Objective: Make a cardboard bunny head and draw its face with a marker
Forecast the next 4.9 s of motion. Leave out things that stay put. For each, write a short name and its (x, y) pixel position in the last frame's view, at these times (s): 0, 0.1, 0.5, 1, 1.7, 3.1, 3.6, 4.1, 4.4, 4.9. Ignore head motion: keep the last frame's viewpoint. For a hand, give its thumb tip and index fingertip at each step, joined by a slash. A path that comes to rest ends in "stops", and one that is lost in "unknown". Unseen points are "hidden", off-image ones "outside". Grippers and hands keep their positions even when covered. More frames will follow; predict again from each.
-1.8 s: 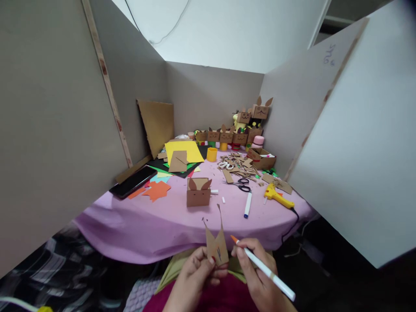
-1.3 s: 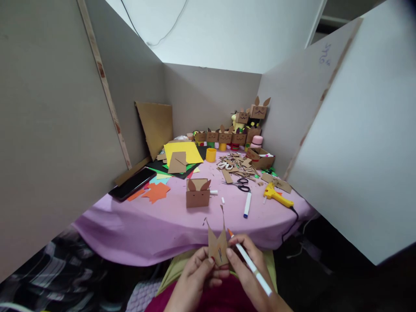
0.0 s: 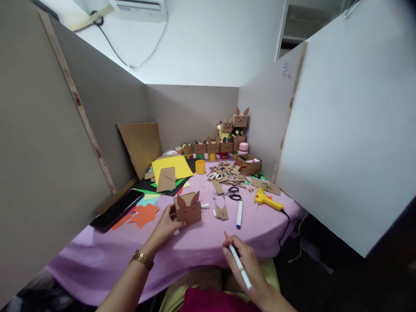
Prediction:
cardboard bunny head box: (188, 212) (186, 211) (208, 260) (222, 285) (219, 284) hidden (221, 287) (222, 289) (220, 285) (219, 285)
white marker with orange tip: (239, 262) (241, 264) (291, 275) outside (248, 311) hidden outside outside outside outside
left hand: (182, 210)/(182, 204) (183, 213)/(179, 205) (199, 267)/(198, 247) outside/(208, 259) (208, 307)/(208, 265) unknown
right hand: (225, 248)/(224, 250) (225, 249)/(225, 251) (263, 260)/(251, 255) (241, 306)/outside (239, 304)/outside unknown

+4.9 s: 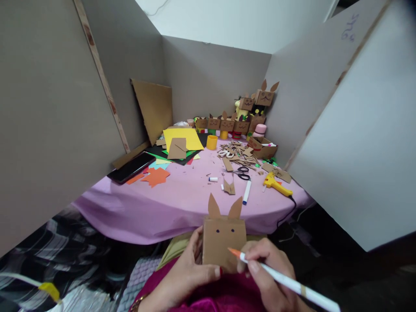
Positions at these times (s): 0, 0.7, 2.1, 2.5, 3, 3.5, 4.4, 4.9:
white marker with orange tip: (283, 279) (259, 290) (255, 286) (255, 286) (254, 286) (254, 286) (254, 290) (257, 288)
left hand: (219, 269)/(216, 226) (220, 275)/(218, 224) (219, 279)/(216, 227) (219, 279)/(216, 225) (219, 279)/(216, 226) (220, 278)/(216, 226) (219, 276)/(216, 226) (219, 274)/(215, 225)
right hand: (252, 261)/(247, 266) (241, 270)/(238, 282) (236, 265)/(230, 277) (237, 266)/(231, 279) (237, 264)/(230, 277) (236, 264)/(230, 277) (239, 269)/(232, 285) (240, 265)/(235, 279)

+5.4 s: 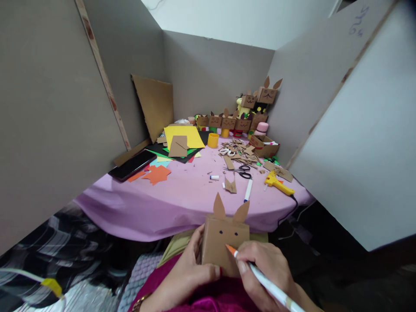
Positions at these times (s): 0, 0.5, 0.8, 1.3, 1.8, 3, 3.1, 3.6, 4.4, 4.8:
right hand: (245, 262)/(239, 268) (246, 261)/(239, 266) (246, 260)/(239, 266) (248, 259)/(240, 266) (248, 257)/(239, 264) (247, 262)/(239, 264) (247, 262)/(239, 264) (249, 260)/(241, 262) (250, 265)/(244, 275) (252, 267)/(244, 277)

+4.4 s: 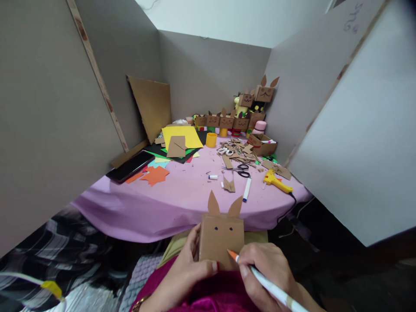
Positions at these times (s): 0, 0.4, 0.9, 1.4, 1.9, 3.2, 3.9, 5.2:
white marker with orange tip: (268, 285) (268, 286) (271, 284) (279, 277) (279, 277) (271, 286) (260, 286) (252, 283)
right hand: (248, 264)/(242, 274) (250, 266)/(242, 276) (251, 264)/(245, 274) (254, 255)/(249, 261) (254, 255)/(247, 259) (249, 267)/(242, 275) (241, 264)/(235, 279) (234, 260)/(228, 272)

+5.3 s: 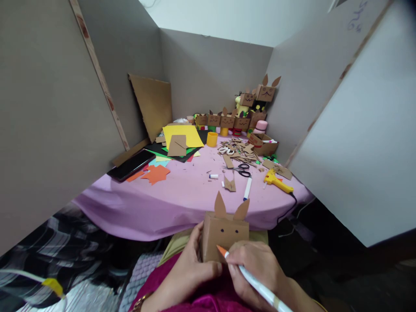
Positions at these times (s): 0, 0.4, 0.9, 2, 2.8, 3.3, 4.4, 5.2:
cardboard bunny head box: (226, 242) (226, 243) (224, 240) (224, 240) (223, 240) (223, 239) (222, 237) (213, 199)
white marker with orange tip: (254, 282) (253, 280) (258, 286) (263, 278) (269, 277) (270, 277) (274, 281) (269, 263)
left hand: (220, 269)/(215, 220) (221, 269)/(214, 221) (221, 263)/(213, 220) (220, 264)/(213, 221) (220, 263)/(213, 220) (220, 263)/(213, 221) (216, 258)/(212, 220) (214, 214)/(202, 179)
right hand: (235, 259)/(229, 271) (236, 260)/(229, 271) (239, 263)/(232, 278) (243, 257)/(235, 264) (247, 255)/(239, 261) (248, 257)/(240, 259) (253, 263)/(246, 266) (253, 250)/(247, 256)

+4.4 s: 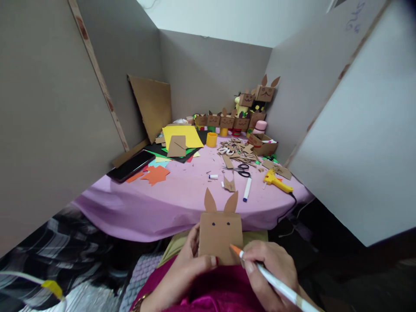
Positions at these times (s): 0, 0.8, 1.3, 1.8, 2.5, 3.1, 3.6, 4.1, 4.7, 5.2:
cardboard bunny head box: (221, 237) (213, 199) (226, 212) (227, 218) (229, 226) (222, 221) (218, 217) stops
white marker with orange tip: (273, 281) (307, 280) (333, 288) (338, 294) (314, 284) (328, 274) (318, 224) (270, 192) (265, 197) (265, 197)
left hand: (215, 259)/(211, 220) (213, 214)/(201, 180) (224, 231)/(213, 189) unknown
right hand: (252, 263)/(245, 266) (252, 250)/(246, 256) (252, 245)/(247, 249) (258, 250)/(254, 251) (257, 251)/(251, 255) (257, 245)/(254, 246) (266, 210)/(260, 205) (254, 190)/(255, 184) (253, 190)/(253, 184) (242, 185)/(242, 180)

